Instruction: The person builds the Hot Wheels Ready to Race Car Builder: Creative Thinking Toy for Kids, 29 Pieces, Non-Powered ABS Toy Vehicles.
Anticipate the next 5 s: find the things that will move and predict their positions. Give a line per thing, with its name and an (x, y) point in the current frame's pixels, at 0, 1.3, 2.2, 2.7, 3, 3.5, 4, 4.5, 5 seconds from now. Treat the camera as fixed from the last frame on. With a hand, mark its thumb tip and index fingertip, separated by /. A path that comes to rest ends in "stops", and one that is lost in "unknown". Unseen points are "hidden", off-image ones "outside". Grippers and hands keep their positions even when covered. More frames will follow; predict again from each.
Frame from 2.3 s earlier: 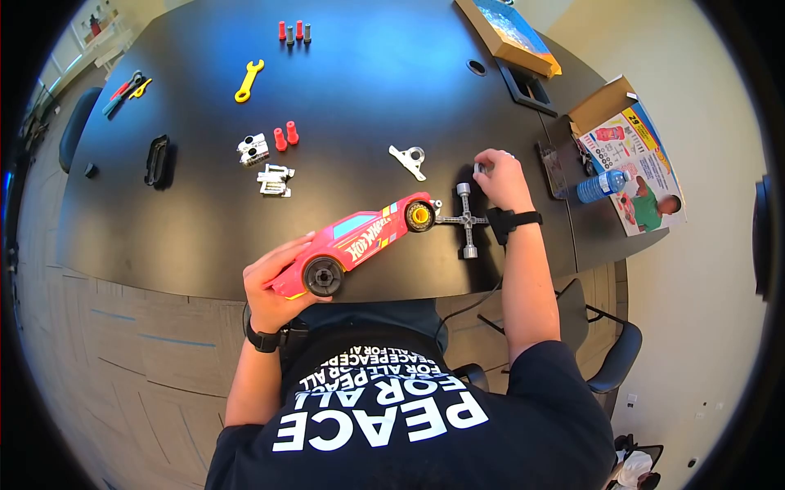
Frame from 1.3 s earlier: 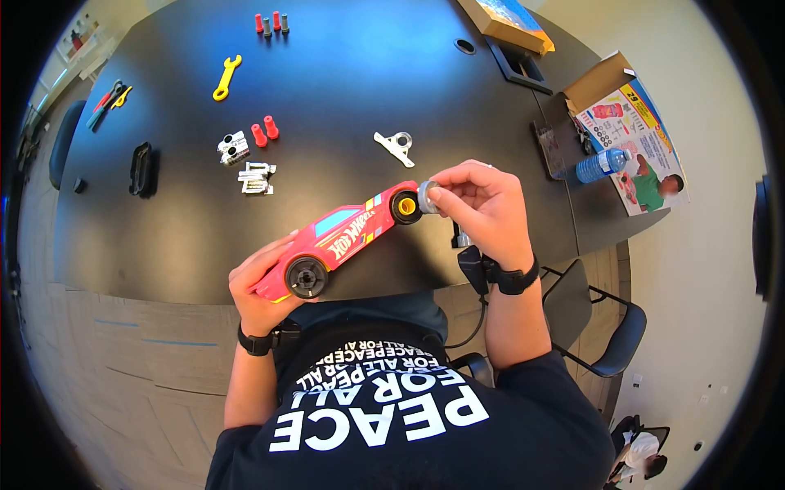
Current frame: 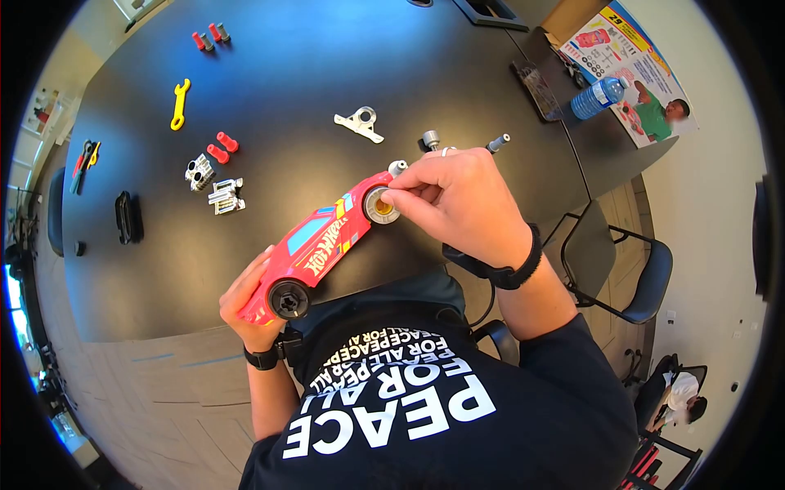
gray cross wrench: (433, 149) (433, 149) (433, 149) (433, 149) (451, 168) (352, 271) (296, 320) (249, 367) (251, 356)
gray bolt: (498, 143) hidden (406, 189) (386, 202) (385, 203) (385, 206) hidden hidden hidden
left hand: (295, 286)/(268, 255) (308, 297)/(267, 254) stops
right hand: (391, 195)/(398, 186) (435, 148)/(446, 127) (414, 192)/(414, 159) (467, 161)/(462, 134) (487, 153)/(484, 144) (487, 180)/(473, 173) (484, 209)/(462, 196) (423, 225)/(444, 200) (411, 237)/(423, 199)

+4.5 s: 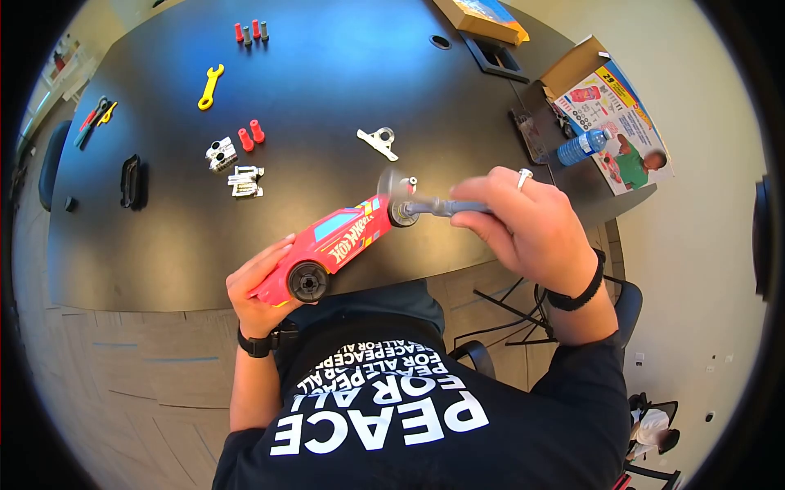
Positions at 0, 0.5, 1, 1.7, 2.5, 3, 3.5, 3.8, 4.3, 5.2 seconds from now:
red Hot Wheels toy car: (339, 243) (339, 244) (336, 236) (303, 234) (248, 233) (315, 250) (354, 231) (354, 262) (351, 277) (308, 287)
gray cross wrench: (439, 206) (430, 208) (499, 180) (472, 189) (469, 201) stops
silver hubcap: (402, 213) (405, 213) (398, 203) (367, 238) (308, 259) (305, 248) (302, 229) (278, 216) (291, 242) (241, 269)
gray bolt: hidden hidden (399, 203) (369, 239) (308, 262) (303, 250) (296, 233) (274, 217) (286, 243) (238, 272)
silver bumper piece with ring: (379, 142) (379, 142) (379, 142) (379, 142) (372, 141) (406, 144) (429, 176) (328, 206) (333, 220) (276, 231)
left hand: (318, 290)/(287, 242) (319, 289)/(288, 242) (309, 280)/(282, 238) (257, 277)/(267, 254) (269, 269)/(281, 228) (347, 290)/(349, 263) (340, 246)/(315, 202) (313, 231)/(312, 185) (344, 250)/(339, 222) (281, 259)/(284, 237)
right hand: (455, 212)/(473, 193) (442, 222)/(457, 192) (510, 189)/(516, 188) (476, 199)/(484, 200) (382, 155)/(374, 137) (414, 146)/(415, 128) (426, 179)/(449, 178) (375, 215)/(351, 193) (361, 228)/(348, 206) (400, 185)/(403, 176)

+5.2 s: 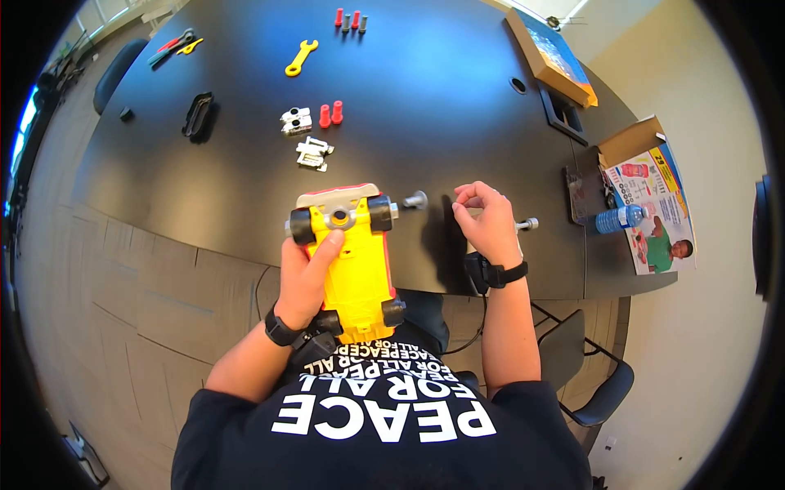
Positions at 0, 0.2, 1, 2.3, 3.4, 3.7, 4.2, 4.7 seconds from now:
red Hot Wheels toy car: (350, 263) (346, 259) (283, 243) (371, 257) (373, 278) (371, 279) (371, 280) (388, 252)
gray cross wrench: (520, 225) (520, 225) (520, 225) (512, 227) (409, 206) (429, 204) (446, 189) (529, 228)
silver hubcap: (292, 227) (289, 218) (225, 203) (331, 204) (352, 208) (353, 207) (345, 208) (404, 238)
gray bolt: (288, 228) (287, 219) (223, 205) (327, 204) (348, 208) (349, 207) (342, 208) (404, 240)
silver bumper piece with ring: (339, 203) (332, 195) (262, 178) (369, 188) (383, 196) (386, 200) (382, 200) (444, 191)
gray bolt: (416, 200) (400, 199) (320, 197) (367, 198) (387, 207) (393, 209) (387, 210) (440, 206)
left hand: (335, 229)/(341, 212) (330, 219)/(339, 208) (258, 196)/(274, 187) (356, 240)/(363, 214) (356, 250)/(370, 203) (358, 249)/(372, 203) (349, 256)/(370, 214) (366, 314)/(392, 193)
right hand: (454, 203)/(459, 196) (431, 212)/(435, 182) (314, 202)/(311, 186) (518, 233)/(532, 229) (458, 200)/(441, 190) (446, 202)/(460, 189) (480, 184)/(484, 180) (546, 244)/(540, 243)

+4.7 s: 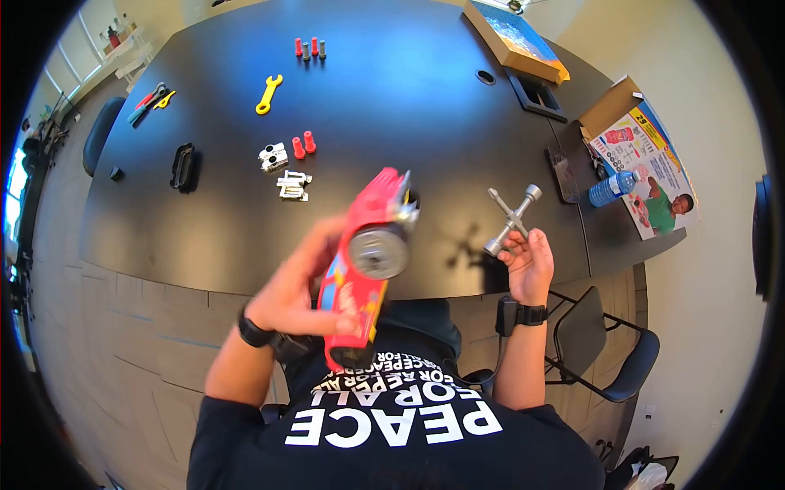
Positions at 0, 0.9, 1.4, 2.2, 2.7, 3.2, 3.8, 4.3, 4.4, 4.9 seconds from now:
red Hot Wheels toy car: (365, 269) (402, 195) (391, 211) (391, 211) (391, 211) (391, 211) (393, 215) (399, 218) stops
silver hubcap: (377, 254) (449, 225) (445, 241) (445, 241) (445, 241) (445, 241) (442, 248) (453, 248) stops
gray bolt: (377, 256) (449, 228) (445, 243) (445, 243) (445, 243) (445, 243) (443, 250) (453, 250) stops
chrome engine piece with pipes: (293, 185) (293, 185) (297, 184) (431, 211) (436, 213) (432, 212) (436, 213) (446, 214) stops
chrome engine block with two holes: (272, 156) (272, 156) (272, 156) (272, 156) (272, 156) (272, 156) (355, 203) (366, 210) stops
left hand: (352, 331)/(361, 213) (399, 218)/(425, 171) (300, 181)/(308, 158) (422, 198)/(423, 194) (427, 228)/(446, 192) (272, 164)/(270, 134) (348, 215)/(357, 179) (321, 179)/(314, 134) (301, 158)/(293, 120) (312, 143)/(310, 120)
right hand: (536, 230)/(530, 230) (515, 242)/(521, 224) stops

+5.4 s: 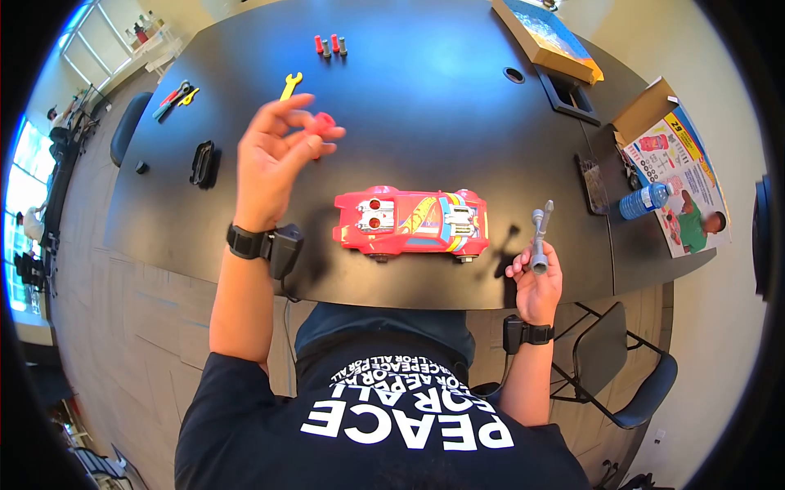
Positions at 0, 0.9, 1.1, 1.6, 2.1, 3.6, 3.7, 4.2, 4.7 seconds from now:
red Hot Wheels toy car: (411, 223) (407, 224) (406, 224) (402, 228) (399, 228) (387, 240) (387, 240) (401, 238) (409, 235)
gray cross wrench: (541, 234) (455, 186) (402, 181) (387, 184) (399, 184) (424, 169) (437, 174) (402, 204) (389, 207)
chrome engine piece with pipes: (462, 220) (461, 222) (461, 219) (458, 229) (453, 227) (440, 243) (440, 243) (447, 246) (456, 246)
red bolt: (323, 125) (370, 203) (372, 202) hidden hidden (367, 212) (367, 212) hidden hidden
red bolt: (316, 157) (316, 157) (316, 157) (316, 157) (316, 157) (344, 167) (358, 189) hidden hidden
left hand: (317, 131)/(317, 105) (367, 235)/(381, 188) (367, 246)/(384, 187) (367, 247)/(381, 186) (370, 247)/(384, 185) (333, 172)/(337, 152) (349, 205)/(351, 180) (375, 233)/(382, 206) (379, 246)/(389, 197)
right hand: (534, 255)/(534, 238) (470, 185)/(457, 168) (401, 179)/(389, 170) (350, 183)/(370, 167) (365, 168)/(401, 158) (421, 166)/(431, 161) (435, 175)/(446, 172) (407, 207)/(410, 190) (381, 195)/(388, 182)

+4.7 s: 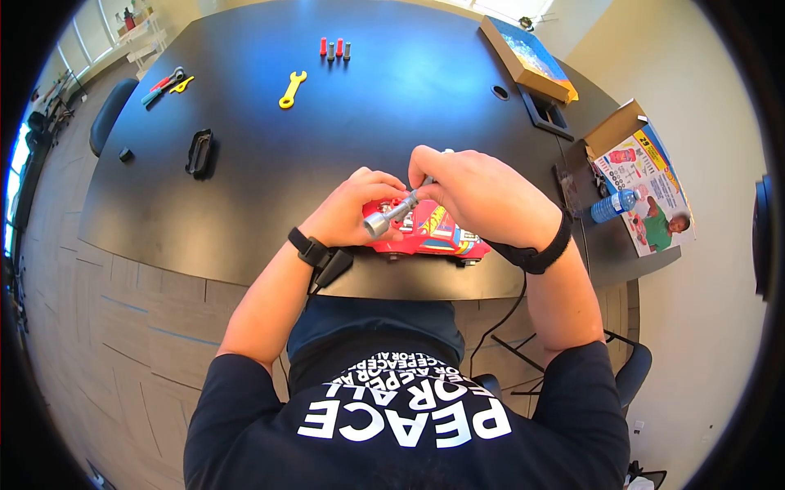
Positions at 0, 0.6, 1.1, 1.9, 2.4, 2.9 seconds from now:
red Hot Wheels toy car: (424, 229) (421, 235) (422, 234) (408, 196) (400, 185) (398, 185)
gray cross wrench: (410, 202) (401, 211) (402, 212) (517, 238) (493, 229) (493, 227)
chrome engine piece with pipes: (466, 239) hidden hidden (447, 192) (441, 185) (441, 185)
chrome engine block with two holes: hidden (399, 224) (398, 223) (372, 183) (368, 170) (368, 170)
red bolt: hidden hidden hidden (367, 189) (363, 173) (366, 172)
left hand: (394, 240)/(406, 194) (399, 239)/(404, 201) (399, 238)/(405, 201) (383, 203)/(386, 163) (370, 176)/(368, 142) (164, 167)/(153, 161)
right hand: (423, 186)/(429, 176) (410, 200)/(425, 186) (413, 200)/(435, 193) (523, 251)/(529, 238) (501, 251)/(508, 240) (545, 254)/(541, 252)

